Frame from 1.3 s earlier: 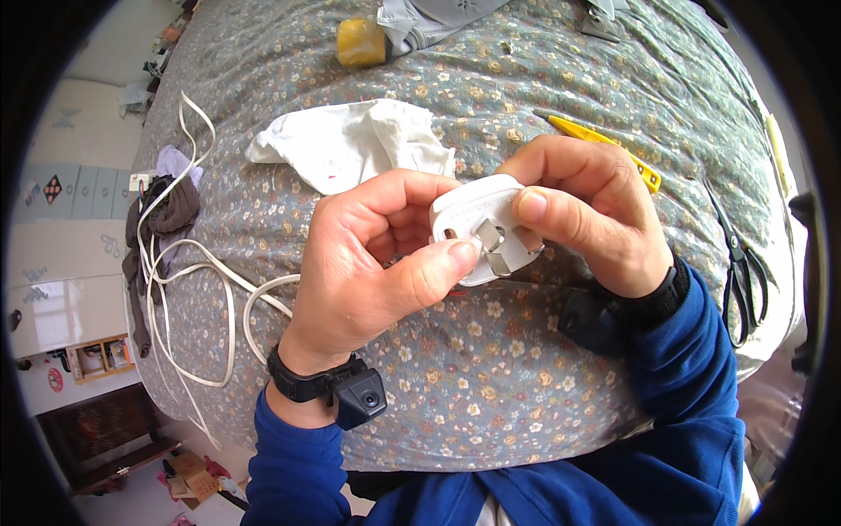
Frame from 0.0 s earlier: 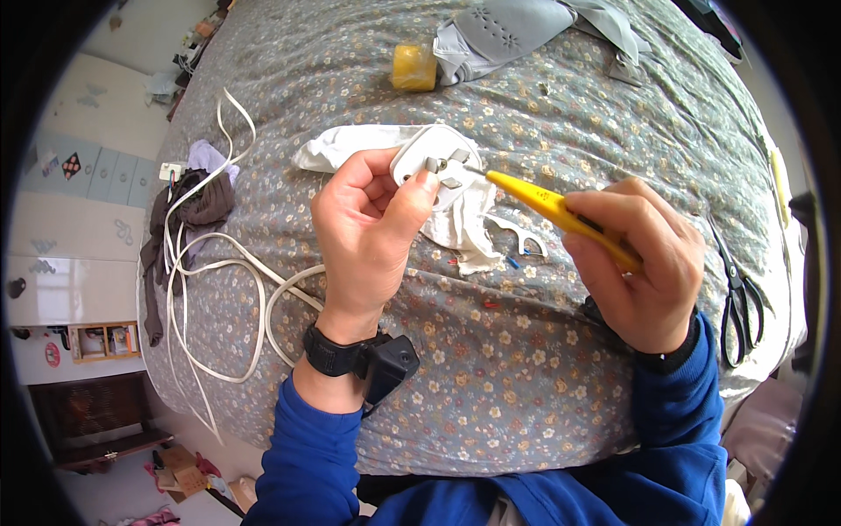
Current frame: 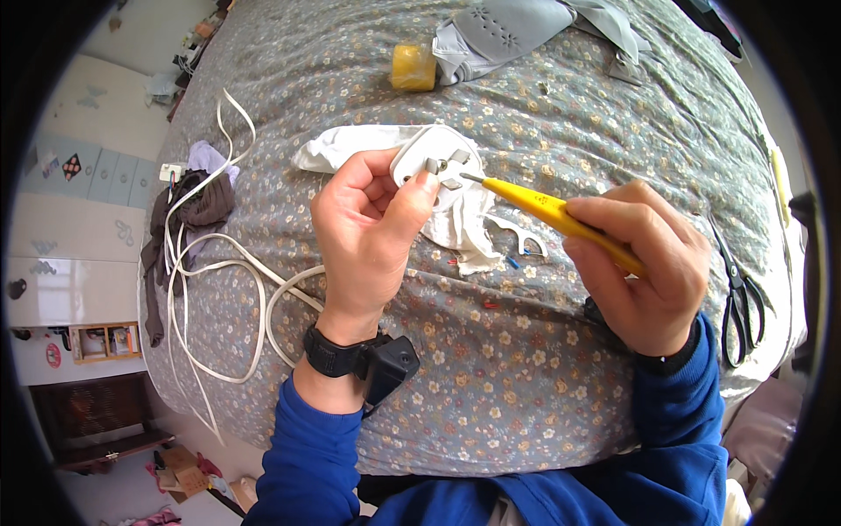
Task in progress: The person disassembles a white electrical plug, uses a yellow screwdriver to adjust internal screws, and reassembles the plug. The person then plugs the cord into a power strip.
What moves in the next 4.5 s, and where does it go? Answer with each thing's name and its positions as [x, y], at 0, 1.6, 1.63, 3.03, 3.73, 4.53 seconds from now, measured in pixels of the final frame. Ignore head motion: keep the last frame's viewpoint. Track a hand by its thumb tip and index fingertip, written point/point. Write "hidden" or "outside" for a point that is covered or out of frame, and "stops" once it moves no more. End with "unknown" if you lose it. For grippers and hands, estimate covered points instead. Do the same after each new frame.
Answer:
white electrical plug with cord: [438, 163] [449, 170] [449, 170] [482, 184] [490, 214] [531, 252]
yellow screwdriver: [555, 216] [546, 231] [546, 233] [552, 230] [644, 168] [598, 194]
left hand: [428, 175]/[422, 155] [456, 197]/[426, 167] [457, 197]/[427, 167] [477, 201]/[468, 173] [487, 237]/[461, 195] [522, 273]/[523, 238]
right hand: [579, 236]/[575, 197] [547, 248]/[563, 217] [546, 250]/[565, 220] [551, 248]/[565, 233] [588, 239]/[589, 191] [555, 259]/[551, 235]

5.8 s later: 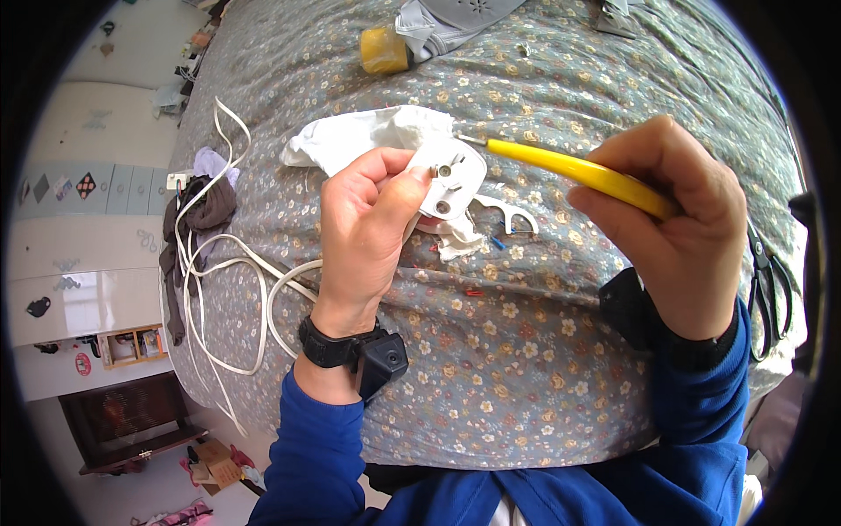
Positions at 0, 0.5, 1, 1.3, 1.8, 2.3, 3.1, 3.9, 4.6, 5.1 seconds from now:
white electrical plug with cord: [447, 178] [449, 179] [454, 183] [453, 184] [446, 178] [419, 163] [366, 246] [388, 212] [338, 254] [335, 272]
yellow screwdriver: [576, 171] [554, 190] [543, 187] [543, 186] [525, 197] [542, 206] [554, 303] outside [354, 497] [496, 447]
left hand: [417, 169]/[436, 163] [422, 170]/[437, 165] [431, 169]/[441, 170] [428, 171]/[441, 169] [430, 174]/[436, 170] [429, 176]/[399, 164] [385, 256]/[326, 233] [326, 218]/[364, 171] [319, 287]/[313, 215] [359, 301]/[295, 259]
right hand: [592, 194]/[591, 153] [588, 204]/[583, 182] [563, 198]/[561, 181] [565, 197]/[561, 179] [565, 219]/[559, 198] [553, 249]/[551, 187] [596, 380]/[589, 311] outside outside [536, 487]/[510, 435]

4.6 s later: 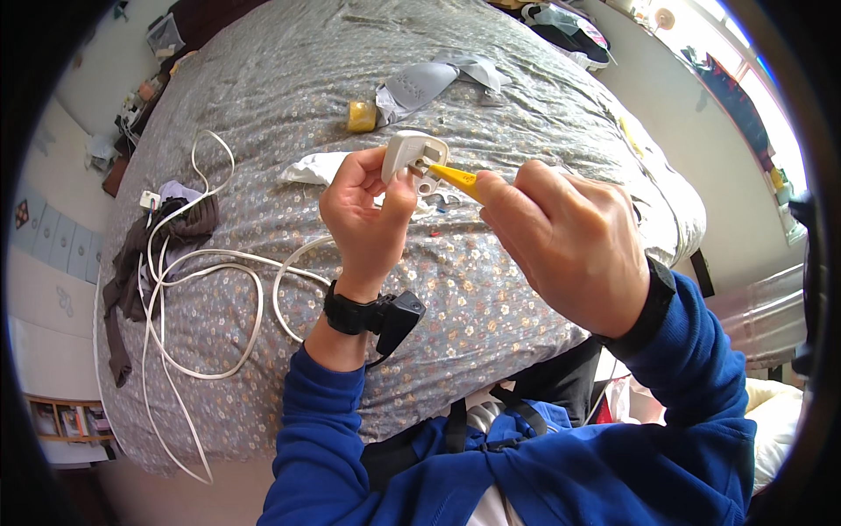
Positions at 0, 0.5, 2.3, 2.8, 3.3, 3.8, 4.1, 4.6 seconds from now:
yellow screwdriver: [467, 183] [490, 197] [476, 187] [479, 189] [487, 195] [498, 181] [471, 171] [458, 169]
left hand: [407, 172]/[400, 151] [416, 185]/[398, 161] [400, 173]/[395, 151] [404, 179]/[389, 157] [417, 181]/[401, 155] [381, 160]/[391, 146] [393, 166]/[401, 148] [398, 172]/[405, 153]
right hand: [502, 214]/[502, 196] [509, 185]/[493, 206] [484, 214]/[476, 189] [485, 195]/[477, 176] [503, 182]/[492, 196] [506, 196]/[499, 168] [505, 188]/[487, 165] [512, 189]/[488, 172]

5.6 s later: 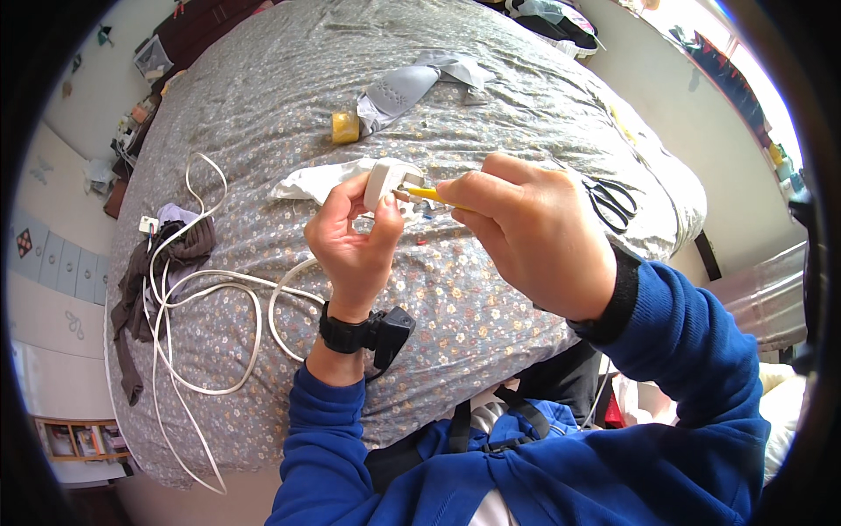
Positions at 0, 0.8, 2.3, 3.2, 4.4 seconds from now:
white electrical plug with cord: [392, 184] [392, 171] [392, 179] [454, 107] [424, 140]
yellow screwdriver: [431, 195] [467, 173] [515, 164] stops
small metal screw: hidden hidden hidden [408, 209] [408, 158]
left hand: [388, 198]/[379, 174] [396, 183]/[384, 164] [362, 175]/[370, 171] [394, 217]/[400, 210] [405, 167]/[401, 156]
right hand: [469, 210]/[458, 196] [493, 156]/[481, 159] [404, 170]/[392, 176] [478, 109]/[461, 112] [435, 142]/[427, 140]

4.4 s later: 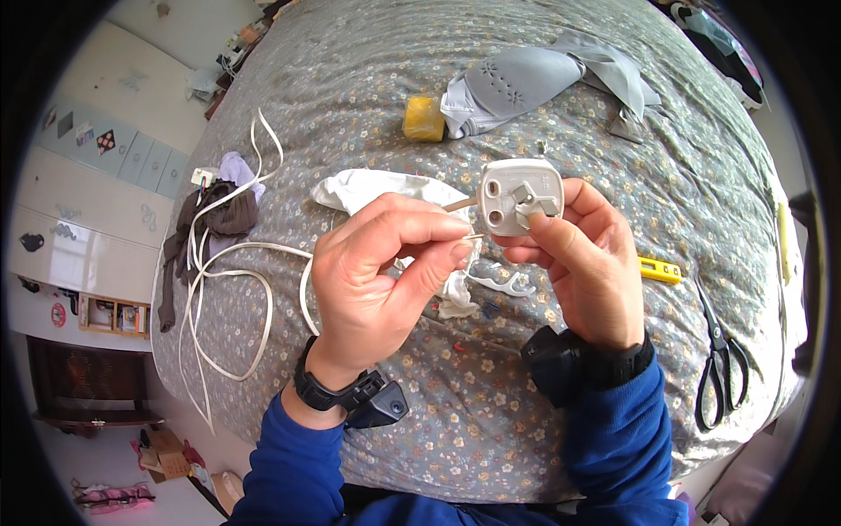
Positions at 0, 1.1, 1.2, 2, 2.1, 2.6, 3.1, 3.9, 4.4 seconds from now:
white electrical plug with cord: [522, 197] [506, 207] [506, 207] [498, 211] stops
small metal screw: [474, 237] [469, 229] [469, 229] [470, 230] [471, 230] [467, 236] [470, 240] [465, 234] [452, 229]
left hand: [465, 249]/[460, 231] [475, 240]/[454, 212] [474, 239]/[450, 208] [468, 241]/[448, 195] [465, 240]/[454, 214] [465, 250]/[451, 236] [470, 254]/[460, 238] [462, 240]/[449, 227] [451, 234]/[432, 224]
right hand: [535, 212]/[529, 195] [519, 223]/[517, 207] [518, 223]/[516, 207] [509, 228]/[509, 210] [509, 226]/[509, 211] [514, 223]/[506, 210] [514, 227]/[506, 211] [506, 229]/[499, 219] [511, 221]/[495, 218]

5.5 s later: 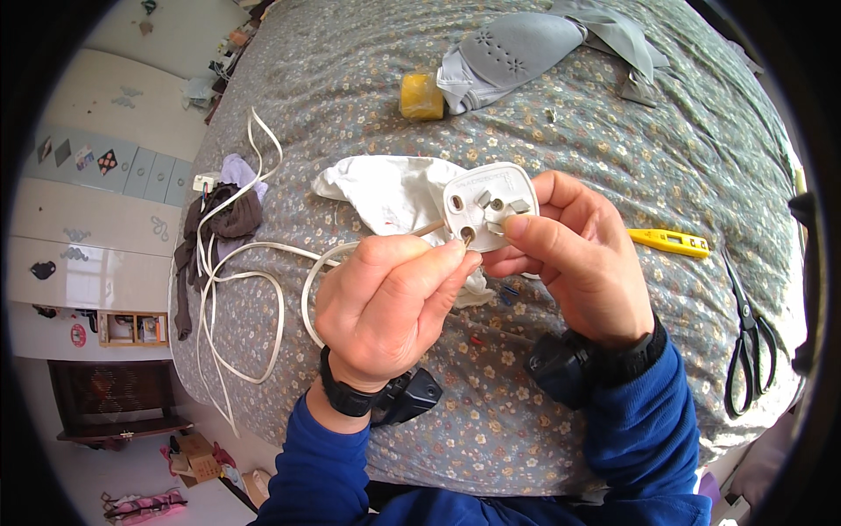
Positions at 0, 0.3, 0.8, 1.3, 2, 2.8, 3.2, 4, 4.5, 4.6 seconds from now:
white electrical plug with cord: [490, 205] [490, 205] [492, 205] [493, 206] [484, 219] [477, 224] [473, 239] [479, 238] [476, 241] [472, 244]
small metal screw: [467, 242] [467, 242] [465, 241] [447, 230] [445, 229] [442, 239] [442, 261] [449, 249] [445, 251] [442, 252]
left hand: [467, 259]/[457, 246] [465, 254]/[454, 245] [463, 261]/[451, 246] [452, 250]/[432, 233] [448, 249]/[429, 231] [450, 254]/[425, 247] [456, 286]/[421, 214] [396, 237]/[421, 199] [439, 267]/[449, 213] [436, 260]/[446, 213]
right hand: [513, 217]/[503, 205] [509, 215]/[506, 209] [508, 215]/[506, 208] [510, 216]/[504, 210] [500, 240]/[501, 215] [494, 255]/[499, 220] [501, 273]/[501, 228] [500, 259]/[495, 223] [493, 262]/[491, 227] [494, 266]/[490, 228]

